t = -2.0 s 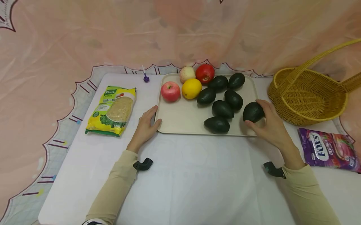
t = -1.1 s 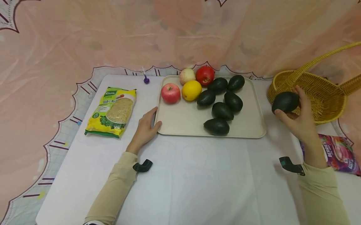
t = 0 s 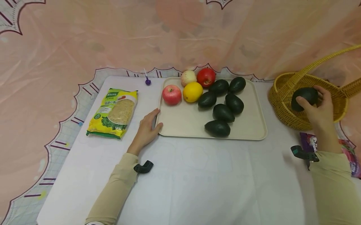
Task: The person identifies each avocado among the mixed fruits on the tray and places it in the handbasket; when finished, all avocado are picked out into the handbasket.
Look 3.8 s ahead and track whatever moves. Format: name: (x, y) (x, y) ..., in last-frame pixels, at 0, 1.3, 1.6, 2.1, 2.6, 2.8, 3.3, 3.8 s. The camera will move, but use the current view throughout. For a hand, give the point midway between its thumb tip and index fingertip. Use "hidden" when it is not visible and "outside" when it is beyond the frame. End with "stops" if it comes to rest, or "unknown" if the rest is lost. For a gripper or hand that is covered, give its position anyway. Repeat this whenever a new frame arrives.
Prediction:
dark green avocado: (304, 99) (292, 101) (292, 101) (291, 103) stops
right hand: (303, 92) (284, 97) (285, 95) (290, 93) (287, 95) (275, 99) (246, 108) (230, 117)

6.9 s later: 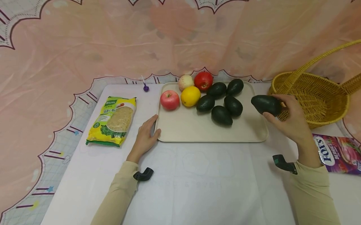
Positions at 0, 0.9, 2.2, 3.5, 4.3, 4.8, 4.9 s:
dark green avocado: (267, 105) (296, 102) (306, 107) (302, 108) (298, 109) (294, 106) (294, 106)
right hand: (264, 107) (294, 102) (308, 106) (304, 108) (302, 106) (297, 99) (296, 98)

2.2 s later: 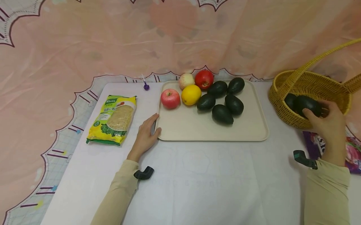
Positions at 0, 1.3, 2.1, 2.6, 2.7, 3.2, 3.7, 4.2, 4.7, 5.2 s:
dark green avocado: (307, 106) (303, 107) (299, 108) (296, 104) stops
dark green avocado: (234, 104) (234, 104) (234, 104) (234, 104) (234, 104) (234, 104) (234, 104) (234, 105) (236, 104) (246, 102)
right hand: (310, 105) (305, 107) (304, 105) (298, 98) (297, 97) (271, 99) (242, 100) (233, 98) (233, 99) (243, 97)

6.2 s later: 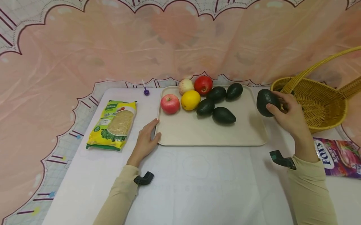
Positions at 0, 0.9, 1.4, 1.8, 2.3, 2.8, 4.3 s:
dark green avocado: (268, 103) (299, 98) (309, 102) (308, 106) (308, 109) (313, 100) hidden
right hand: (265, 99) (302, 94) (313, 98) (312, 100) (310, 101) (315, 91) unknown

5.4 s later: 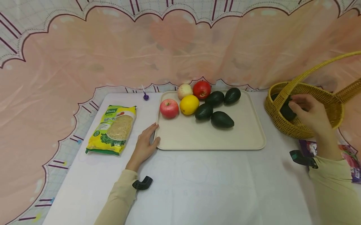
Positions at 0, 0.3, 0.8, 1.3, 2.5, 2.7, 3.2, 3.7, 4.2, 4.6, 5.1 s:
dark green avocado: (222, 120) (222, 120) (222, 120) (222, 120) (230, 116) (235, 115) (247, 110) (263, 106) (277, 103) (294, 103) (305, 107)
right hand: (286, 102) (279, 104) (247, 109) (222, 112) (223, 114) (227, 111) (242, 106) (258, 102) (275, 98) (294, 98) (306, 100)

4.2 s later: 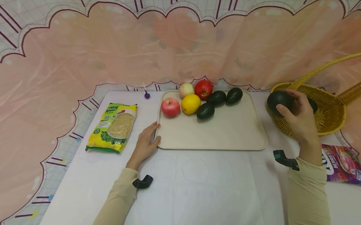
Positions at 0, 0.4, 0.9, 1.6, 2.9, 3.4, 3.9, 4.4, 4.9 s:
dark green avocado: (280, 103) (298, 103) (309, 107) (310, 113) (306, 120) (308, 124) stops
right hand: (277, 99) (297, 98) (309, 101) (312, 107) (302, 114) (305, 109) (300, 102) (280, 101) (245, 107)

